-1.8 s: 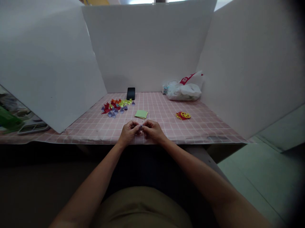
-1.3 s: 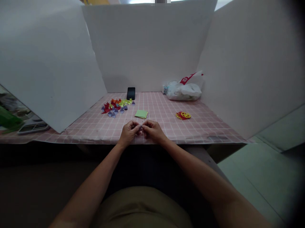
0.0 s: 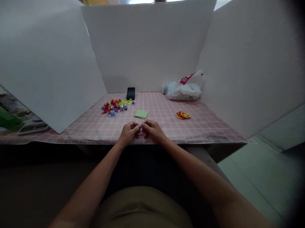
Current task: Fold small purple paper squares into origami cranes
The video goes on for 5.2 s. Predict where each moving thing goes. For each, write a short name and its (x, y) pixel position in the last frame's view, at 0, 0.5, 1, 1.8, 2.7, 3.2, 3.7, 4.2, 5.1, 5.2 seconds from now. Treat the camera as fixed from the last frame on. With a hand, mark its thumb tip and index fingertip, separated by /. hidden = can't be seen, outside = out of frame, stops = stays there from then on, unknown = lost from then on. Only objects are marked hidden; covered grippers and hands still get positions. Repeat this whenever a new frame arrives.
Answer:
small folded purple paper: (142, 127) (142, 126) (141, 126) (141, 127) (131, 134) (126, 139) (126, 142) (125, 143) (134, 146) (134, 145)
left hand: (142, 125)/(139, 128) (142, 126)/(140, 129) (141, 125)/(140, 129) (143, 126)/(140, 131) (130, 134)/(130, 136) (124, 139)/(122, 137) (124, 144)/(122, 142) (123, 145)/(120, 145) (134, 148)/(132, 150) (133, 148)/(132, 151)
right hand: (142, 124)/(143, 128) (143, 123)/(145, 127) (141, 126)/(143, 129) (142, 124)/(145, 129) (129, 137)/(127, 134) (126, 140)/(126, 143) (124, 147)/(124, 140) (124, 150)/(122, 142) (131, 151)/(134, 148) (132, 150)/(134, 147)

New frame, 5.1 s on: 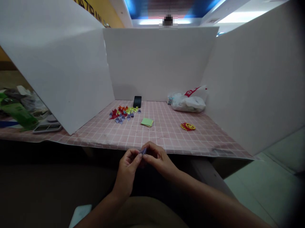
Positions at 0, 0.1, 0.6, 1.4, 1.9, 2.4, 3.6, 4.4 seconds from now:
small folded purple paper: (143, 152) (143, 151) (141, 152) (141, 155) (141, 155) (140, 155) (141, 162) (138, 176)
left hand: (143, 153)/(141, 155) (143, 154)/(141, 157) (141, 154)/(140, 156) (141, 156)/(141, 158) (141, 157)/(141, 159) (141, 157)/(140, 158) (140, 158)/(140, 160) (140, 170)/(140, 173)
right hand: (141, 156)/(144, 154) (142, 155)/(143, 153) (142, 155)/(142, 156) (142, 156)/(143, 157) (144, 157)/(144, 160) (142, 158)/(144, 160) (141, 159)/(143, 160) (141, 171)/(141, 170)

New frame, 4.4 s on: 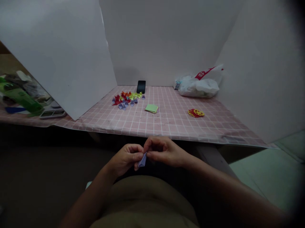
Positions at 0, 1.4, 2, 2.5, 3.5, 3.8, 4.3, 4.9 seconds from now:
small folded purple paper: (142, 160) (145, 157) (143, 149) (145, 146) stops
left hand: (145, 154)/(145, 157) (147, 150)/(146, 153) (143, 145)/(142, 150) (143, 147)/(144, 150) (142, 145)/(142, 148) (142, 145)/(141, 146) (142, 145)/(140, 144) (140, 146)/(140, 148)
right hand: (146, 156)/(146, 155) (144, 147)/(148, 149) (146, 142)/(149, 146) (147, 145)/(147, 148) (142, 149)/(143, 147) (143, 148)/(144, 149) (143, 147)/(145, 148) (145, 146)/(147, 150)

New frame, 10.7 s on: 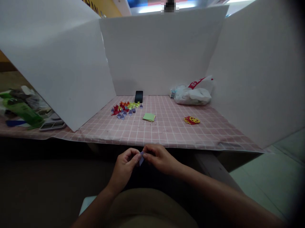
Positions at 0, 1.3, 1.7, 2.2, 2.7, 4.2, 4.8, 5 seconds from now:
left hand: (142, 154)/(141, 158) (139, 156)/(139, 159) (137, 154)/(138, 160) (140, 155)/(139, 158) (140, 154)/(140, 161) (142, 156)/(142, 161) (139, 158)/(140, 157) (138, 160)/(140, 160)

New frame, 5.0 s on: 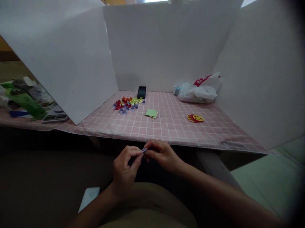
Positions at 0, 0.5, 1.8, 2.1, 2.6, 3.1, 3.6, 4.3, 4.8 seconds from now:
right hand: (144, 153)/(145, 153) (144, 151)/(146, 153) (147, 147)/(149, 150) (144, 152)/(145, 153) (146, 150)/(147, 153) (143, 152)/(145, 154) (146, 152)/(146, 153) stops

